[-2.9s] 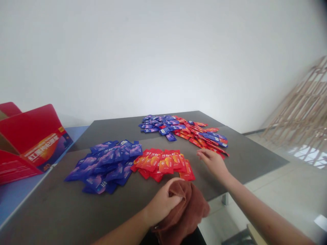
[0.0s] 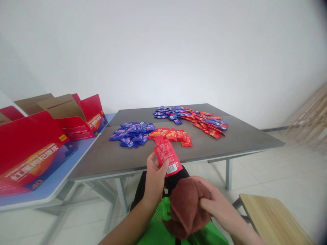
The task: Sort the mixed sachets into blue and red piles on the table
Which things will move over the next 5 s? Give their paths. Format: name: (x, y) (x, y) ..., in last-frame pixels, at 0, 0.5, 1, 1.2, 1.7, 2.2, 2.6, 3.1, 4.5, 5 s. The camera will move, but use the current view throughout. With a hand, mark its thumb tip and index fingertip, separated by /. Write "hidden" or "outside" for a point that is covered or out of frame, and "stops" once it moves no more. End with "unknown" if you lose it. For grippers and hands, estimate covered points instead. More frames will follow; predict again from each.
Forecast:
brown cloth: (188, 206) (176, 192) (179, 191) (187, 189) (199, 188) (193, 180) (194, 184) (197, 181) (179, 132) (177, 132)
red sachet: (168, 159) (169, 157) (167, 153) (166, 151) (165, 151) (172, 148) (173, 150) (173, 143) hidden hidden
left hand: (169, 160)/(161, 154) (166, 156)/(169, 155) unknown
right hand: (204, 205)/(189, 180) (188, 196)/(175, 185) (190, 200)/(178, 189) (197, 196)/(188, 182) (209, 185)/(202, 173) (202, 182)/(195, 170) (204, 185)/(197, 172) (206, 183)/(200, 170) (216, 129)/(214, 130) (181, 131)/(178, 129)

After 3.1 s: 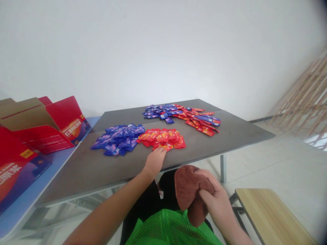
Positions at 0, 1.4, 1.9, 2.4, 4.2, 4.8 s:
brown cloth: (193, 191) (170, 134) (166, 135) (163, 136) (175, 133) (176, 140)
red sachet: hidden (196, 117) hidden hidden (154, 105) (162, 124)
left hand: (166, 156)/(170, 153) (165, 119)/(168, 118) unknown
right hand: (203, 191)/(194, 177) (209, 127)/(207, 128) (171, 132)/(169, 130) (163, 131)/(163, 121) (174, 136)/(175, 122) (179, 143)/(175, 133)

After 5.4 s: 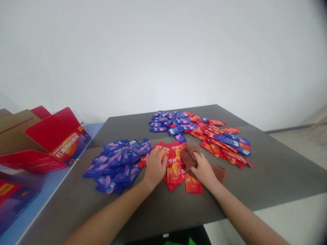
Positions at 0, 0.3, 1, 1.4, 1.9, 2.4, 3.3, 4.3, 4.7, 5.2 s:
brown cloth: (191, 160) (191, 159) (199, 156) (210, 158) (208, 159) (208, 159) (186, 163) (203, 187) (188, 175) (213, 173)
red sachet: hidden hidden hidden hidden hidden hidden hidden (193, 168) (179, 164) (167, 161)
left hand: (164, 157)/(163, 148) (141, 149)/(146, 146) (170, 166)/(165, 156) (168, 132)/(169, 126) (176, 136)/(175, 131) (175, 129)/(173, 126) unknown
right hand: (192, 164)/(189, 152) (192, 164)/(189, 152) (200, 159)/(201, 147) (209, 157)/(216, 147) (206, 161)/(211, 149) (207, 159)/(213, 149) (192, 164)/(193, 145) (205, 170)/(209, 157) (193, 185)/(199, 161) (214, 163)/(226, 153)

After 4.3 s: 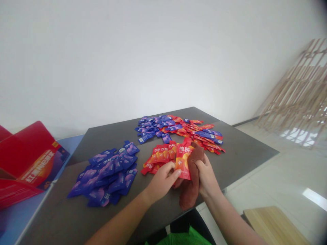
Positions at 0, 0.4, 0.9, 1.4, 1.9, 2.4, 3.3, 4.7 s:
brown cloth: (193, 174) (181, 166) (199, 163) (179, 167) (156, 180) (158, 185) (152, 178) (148, 170)
red sachet: (183, 160) (172, 160) (160, 161) hidden hidden hidden hidden hidden
red sachet: hidden hidden hidden hidden (190, 141) (184, 136) (129, 165) hidden
left hand: (179, 170)/(179, 172) (177, 170)/(180, 169) (164, 162)/(163, 163) (178, 171)/(170, 153) (147, 165)/(140, 156) (153, 167)/(145, 159) (120, 165)/(127, 157) (142, 172)/(145, 165)
right hand: (193, 160)/(195, 149) (186, 173)/(188, 152) (199, 155)/(206, 145) unknown

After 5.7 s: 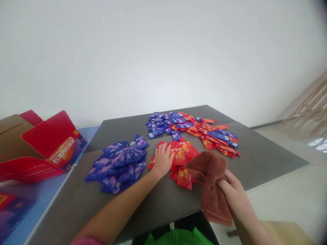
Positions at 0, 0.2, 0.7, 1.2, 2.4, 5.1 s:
brown cloth: (212, 184) (221, 180) (218, 173) (218, 173) (218, 173) hidden
blue sachet: (176, 136) (176, 136) (175, 136) (162, 131) stops
left hand: (173, 154)/(171, 146) (174, 156)/(173, 150) (178, 135)/(171, 128) (165, 127)/(161, 123) (152, 128)/(151, 128) (154, 130)/(152, 127)
right hand: (213, 177)/(207, 171) (222, 175)/(218, 169) (218, 173)/(218, 171) stops

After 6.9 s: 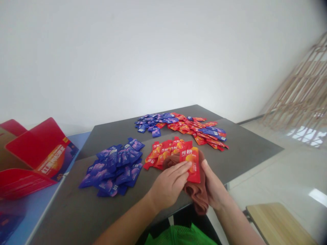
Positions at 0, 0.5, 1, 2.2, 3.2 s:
brown cloth: (197, 187) (199, 168) (196, 160) (175, 153) (176, 155)
red sachet: (191, 164) (182, 164) hidden hidden hidden
red sachet: hidden hidden hidden (200, 137) (191, 132)
left hand: (181, 180)/(190, 175) (178, 178)/(182, 179) unknown
right hand: (199, 159)/(188, 159) (195, 160)/(193, 157) (190, 159)/(192, 157) (196, 140)/(194, 139) (201, 133)/(198, 134)

